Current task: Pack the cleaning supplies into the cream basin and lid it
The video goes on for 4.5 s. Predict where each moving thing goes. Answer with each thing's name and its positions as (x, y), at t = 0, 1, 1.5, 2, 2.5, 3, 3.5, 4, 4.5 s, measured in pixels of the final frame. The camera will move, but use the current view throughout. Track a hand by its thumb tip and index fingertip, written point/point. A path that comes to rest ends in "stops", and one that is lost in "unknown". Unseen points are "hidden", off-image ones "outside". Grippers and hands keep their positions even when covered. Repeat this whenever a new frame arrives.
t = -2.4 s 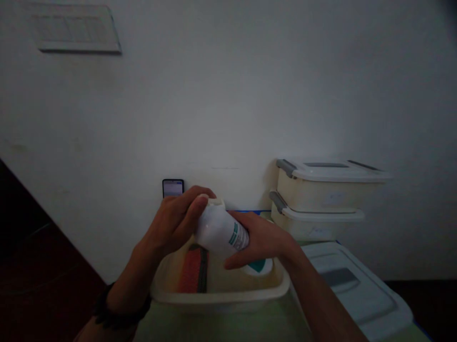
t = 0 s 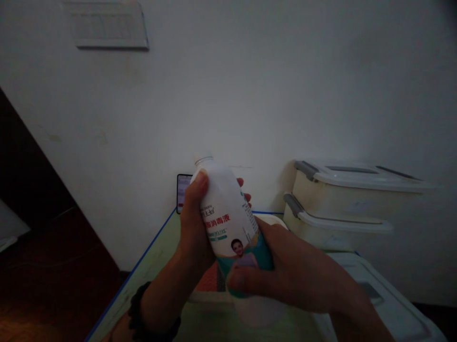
white disinfectant bottle with teal label: (234, 242) (265, 245) (248, 239) (255, 243) (253, 240) (256, 234) (262, 229) (250, 241) (246, 248)
left hand: (203, 174)/(237, 183) (250, 228)/(240, 176) (246, 201)/(237, 177) (230, 178)/(234, 180) (235, 180)/(235, 180) (249, 196)/(241, 180) (246, 219)/(246, 193) (208, 233)/(219, 218) (203, 230)/(218, 213)
right hand: (231, 289)/(231, 243) (282, 286)/(242, 254) (256, 281)/(233, 246) (270, 262)/(242, 252) (269, 263)/(239, 250) (272, 267)/(244, 243) (263, 255)/(260, 237) (253, 262)/(251, 240) (249, 270)/(257, 250)

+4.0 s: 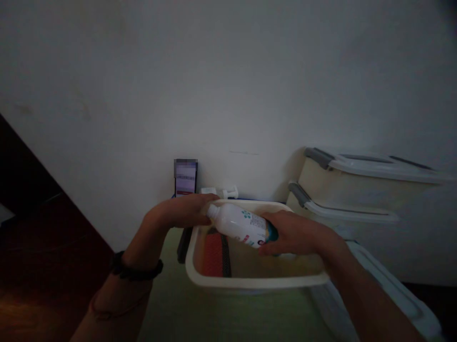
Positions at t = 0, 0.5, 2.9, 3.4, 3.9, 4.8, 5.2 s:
white disinfectant bottle with teal label: (255, 230) (250, 237) (241, 247) (244, 226) (251, 218) (255, 227) (259, 227)
right hand: (260, 251)/(255, 229) (254, 260)/(261, 239) (247, 235)/(244, 230) (243, 247)/(236, 220) (249, 243)/(238, 209) (248, 252)/(235, 218) (249, 251)/(236, 215)

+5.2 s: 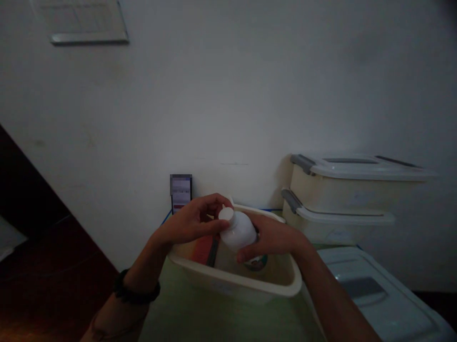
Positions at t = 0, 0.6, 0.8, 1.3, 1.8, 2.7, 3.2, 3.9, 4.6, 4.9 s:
white disinfectant bottle with teal label: (246, 238) (247, 237) (247, 235) (246, 241) (250, 219) (268, 212) (246, 220) (256, 240) stops
left hand: (231, 225)/(230, 213) (234, 221)/(234, 211) (234, 216)/(233, 208) (230, 204)/(231, 196) (231, 216)/(227, 208) (262, 271)/(252, 237) (243, 265)/(246, 234) (254, 289)/(264, 270) (255, 285)/(263, 273) (256, 285)/(262, 271)
right hand: (237, 264)/(227, 227) (239, 257)/(227, 222) (237, 253)/(228, 222) (233, 228)/(234, 227) (269, 186)/(253, 194) (297, 168)/(266, 169) (278, 174)/(258, 178) (266, 183)/(254, 191) stops

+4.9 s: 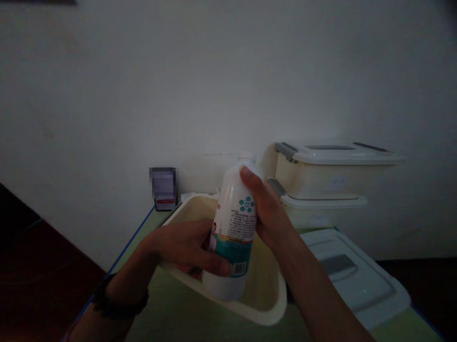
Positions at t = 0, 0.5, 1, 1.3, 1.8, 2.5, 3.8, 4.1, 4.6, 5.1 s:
left hand: (233, 277)/(243, 261) (232, 274)/(240, 261) (232, 276)/(241, 263) (233, 277)/(242, 261) (233, 277)/(243, 260) (234, 276)/(242, 260) (234, 275)/(243, 261) (234, 274)/(243, 261) (233, 275)/(241, 260) (236, 273)/(244, 244)

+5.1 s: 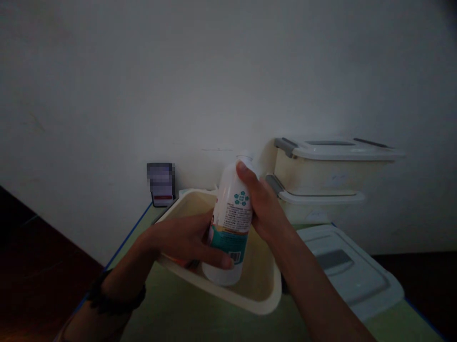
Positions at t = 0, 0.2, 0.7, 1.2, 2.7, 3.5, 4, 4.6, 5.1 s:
white disinfectant bottle with teal label: (232, 219) (233, 219) (231, 220) (231, 221) (199, 237) (209, 252) (209, 238) (199, 245) (203, 268)
cream plastic basin: (219, 252) (219, 252) (219, 252) (219, 252) (219, 252) (213, 248) (208, 253) (199, 263) (185, 270)
left hand: (233, 269)/(241, 240) (234, 268)/(234, 248) (233, 269)/(235, 247) (233, 269)/(233, 252) (219, 209)/(198, 215) (188, 210)/(190, 188) unknown
right hand: (239, 168)/(230, 179) (232, 173)/(229, 178) (232, 173)/(229, 179) (229, 174)/(228, 179) (214, 257)/(203, 209) (244, 280)/(211, 237) (217, 264)/(214, 219) (200, 252)/(209, 219) (198, 266)/(212, 247)

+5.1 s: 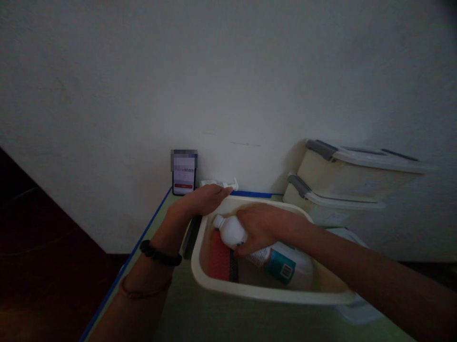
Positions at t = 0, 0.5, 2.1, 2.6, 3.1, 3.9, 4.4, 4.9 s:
white disinfectant bottle with teal label: (263, 255) (262, 256) (258, 245) stops
cream plastic basin: (266, 255) (255, 241) stops
white trigger spray head with tube: hidden hidden (271, 168) (247, 176) (247, 184) (226, 164) (221, 148) (217, 164)
left hand: (236, 189)/(227, 210) (240, 198)/(229, 212) (223, 187)/(219, 181) (262, 191)/(249, 157) (256, 204)/(252, 168) (246, 159)/(234, 150) (192, 114)/(231, 140) (238, 159)/(231, 171)
right hand: (235, 254)/(242, 237) (234, 251)/(255, 239) (297, 180)/(290, 184) (268, 202)/(268, 215) (263, 200)/(262, 215) (304, 201)/(289, 210) (294, 196)/(287, 212) (284, 231)/(284, 249)

